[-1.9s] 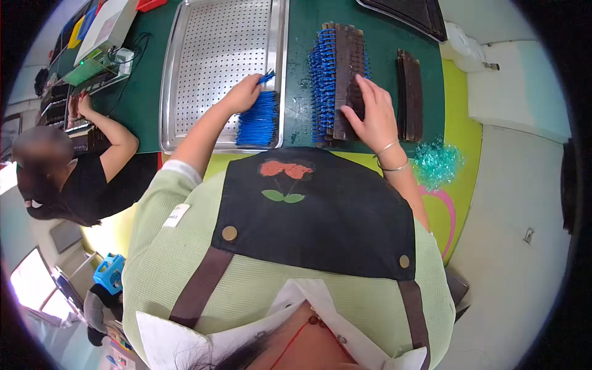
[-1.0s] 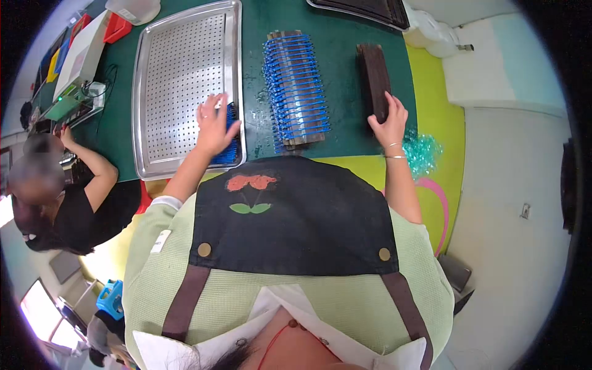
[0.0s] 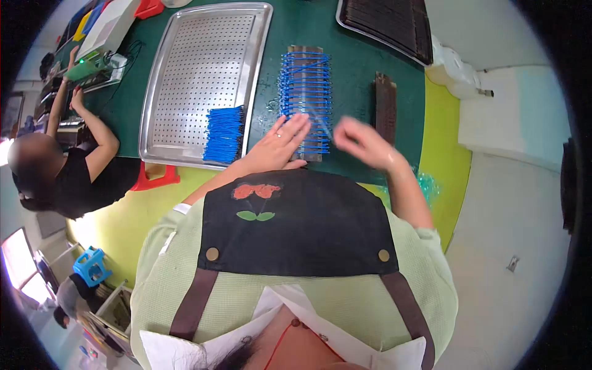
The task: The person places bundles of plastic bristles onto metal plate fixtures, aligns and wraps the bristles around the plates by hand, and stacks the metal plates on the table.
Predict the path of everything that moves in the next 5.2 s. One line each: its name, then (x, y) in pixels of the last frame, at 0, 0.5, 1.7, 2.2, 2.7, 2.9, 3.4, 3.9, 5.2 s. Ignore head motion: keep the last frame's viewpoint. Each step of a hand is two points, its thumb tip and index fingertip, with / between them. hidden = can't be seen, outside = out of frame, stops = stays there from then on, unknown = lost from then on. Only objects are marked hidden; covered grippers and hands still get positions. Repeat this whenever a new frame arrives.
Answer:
dark metal plate: (306, 100) (306, 100) (306, 100) (306, 100) (306, 100) (306, 100) (306, 100) (307, 105) (390, 125)
bundle of blue bristles: (306, 100) (306, 100) (316, 102) (318, 123) (313, 103) (307, 69) (276, 130) (235, 100) hidden
clear green tape strip: (319, 121) (415, 192) hidden hidden hidden hidden hidden hidden hidden
clear green tape strip: hidden hidden (331, 103) (338, 174) (425, 195) hidden hidden hidden hidden
left hand: (306, 164)/(312, 126) (306, 155)/(310, 115) (324, 125)/(317, 81) (322, 160)/(321, 110) (318, 116)/(320, 95) (311, 83)/(310, 69) (279, 129)/(295, 130) (226, 107)/(232, 97) (298, 161)/(309, 130)
right hand: (340, 141)/(344, 142) (422, 189)/(424, 188) (346, 121)/(349, 120) (413, 221)/(412, 221) (428, 194)/(436, 192) (437, 201)/(449, 197) (303, 132)/(303, 98) (297, 144)/(316, 114) (305, 44)/(303, 37)

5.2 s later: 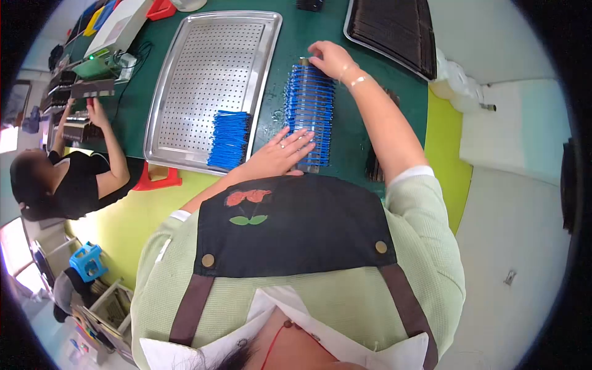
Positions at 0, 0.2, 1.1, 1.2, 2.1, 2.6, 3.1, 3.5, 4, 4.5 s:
bundle of blue bristles: (311, 113) (311, 113) (311, 113) (311, 113) (311, 113) (318, 141) (319, 136) (310, 89) (286, 143) (244, 103)
clear green tape strip: hidden hidden hidden hidden (325, 62) (351, 163) (418, 213) hidden hidden hidden
left hand: (301, 172)/(313, 143) (301, 173)/(312, 140) (308, 168)/(315, 132) (315, 151)/(320, 113) (332, 101)/(323, 68) (321, 169)/(323, 128) (322, 159)/(327, 127) (313, 101)/(311, 88) (293, 137)/(306, 139) (239, 107)/(244, 97)
right hand: (313, 57)/(311, 49) (310, 60)/(309, 56) (419, 207)/(419, 209) (421, 203)/(423, 202) (327, 61)/(328, 59) (375, 196)/(376, 194) (420, 214)/(422, 213) (439, 213)/(446, 208) (334, 145)/(327, 114) (300, 150)/(315, 122)

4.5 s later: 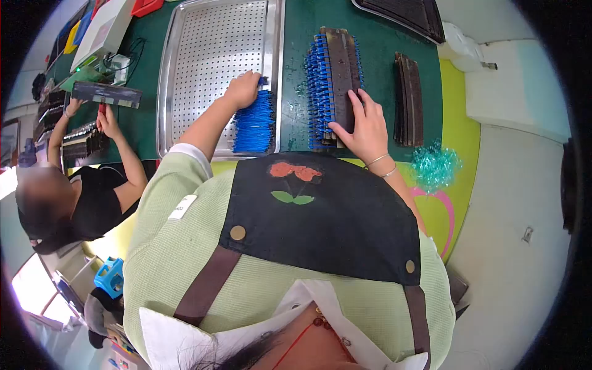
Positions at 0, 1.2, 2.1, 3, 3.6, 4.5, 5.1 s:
dark metal plate: (344, 83) (409, 98) stops
bundle of blue bristles: hidden (343, 83) (343, 83) (343, 83) (354, 93) (352, 90) (325, 102)
clear green tape strip: hidden hidden hidden (342, 33) (380, 101) (456, 164) hidden
left hand: (258, 87)/(260, 75) (350, 142)/(357, 110) (351, 144)/(355, 107) (360, 70)/(346, 37) (360, 115)/(353, 74) (356, 100)/(357, 74) (332, 100)/(341, 103)
right hand: (341, 121)/(354, 92) (330, 26)/(328, 19) (437, 190)/(433, 192) (345, 29)/(343, 28) (401, 119)/(403, 118) (458, 164)/(464, 161) (374, 111)/(366, 77)

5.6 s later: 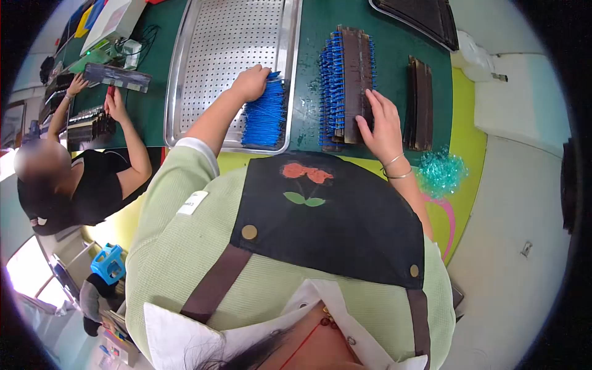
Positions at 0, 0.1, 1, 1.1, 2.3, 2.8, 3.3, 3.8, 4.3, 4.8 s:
dark metal plate: (356, 85) (357, 84) (382, 79) (425, 91) (423, 108) stops
clear green tape strip: hidden hidden hidden hidden (388, 135) (453, 164) hidden hidden hidden hidden
left hand: (267, 81)/(269, 73) (268, 83)/(270, 75) (267, 94)/(253, 75) (287, 95)/(271, 69) (363, 138)/(365, 96) (368, 125)/(368, 82) (376, 70)/(366, 38) unknown
right hand: (363, 118)/(371, 91) (361, 121)/(372, 96) (390, 121)/(409, 98) (416, 124)/(435, 109) (419, 157)/(420, 159) (455, 170)/(459, 164) (376, 35)/(373, 28) (359, 32)/(359, 31) (371, 47)/(370, 45) (373, 50)/(367, 46)

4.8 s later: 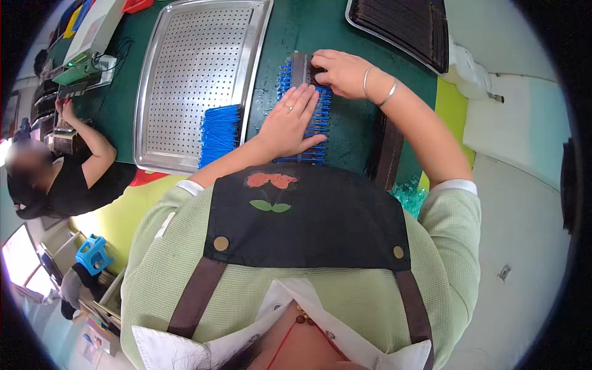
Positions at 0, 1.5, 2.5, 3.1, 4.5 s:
dark metal plate: (305, 104) (305, 104) (305, 104) (312, 110) (392, 134)
bundle of blue bristles: (309, 120) (312, 126) (230, 105) hidden hidden
left hand: (325, 137)/(317, 94) (313, 139)/(316, 120) (226, 113)/(228, 100) (215, 136)/(206, 113) (299, 180)/(306, 142)
right hand: (328, 81)/(320, 77) (417, 209)/(425, 208) (332, 180)/(337, 160) (290, 154)/(307, 130) (301, 77)/(305, 74)

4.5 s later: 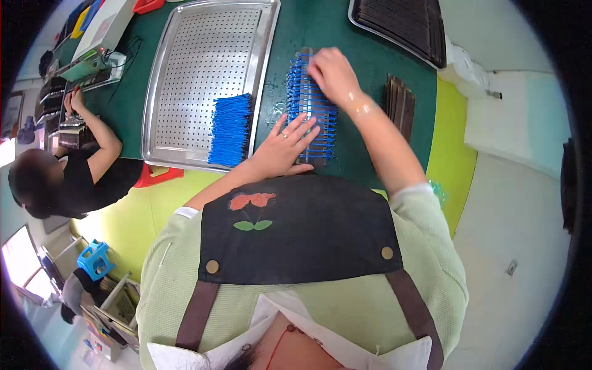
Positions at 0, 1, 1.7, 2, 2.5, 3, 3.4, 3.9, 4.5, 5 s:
bundle of blue bristles: (313, 107) (313, 107) (313, 107) (313, 107) (319, 130) (321, 121) (305, 82) (321, 149) (236, 86) (248, 97)
clear green tape strip: hidden hidden (325, 55) (338, 90) (341, 166) (423, 196) hidden hidden hidden hidden
left hand: (311, 167)/(318, 128) (335, 98)/(329, 64) (337, 100)/(326, 63) (333, 107)/(324, 68) (328, 161)/(327, 116) (328, 143)/(333, 111) (308, 97)/(309, 88) (316, 149)/(316, 158) (228, 95)/(232, 85) (238, 108)/(243, 92)
right hand: (313, 68)/(316, 66) (427, 138)/(430, 130) (327, 52)/(331, 51) (347, 121)/(351, 117) (379, 218)/(379, 219) (422, 199)/(428, 199) (439, 198)/(444, 195) (319, 157)/(318, 119) (327, 147)/(336, 120) (303, 145)/(323, 117)

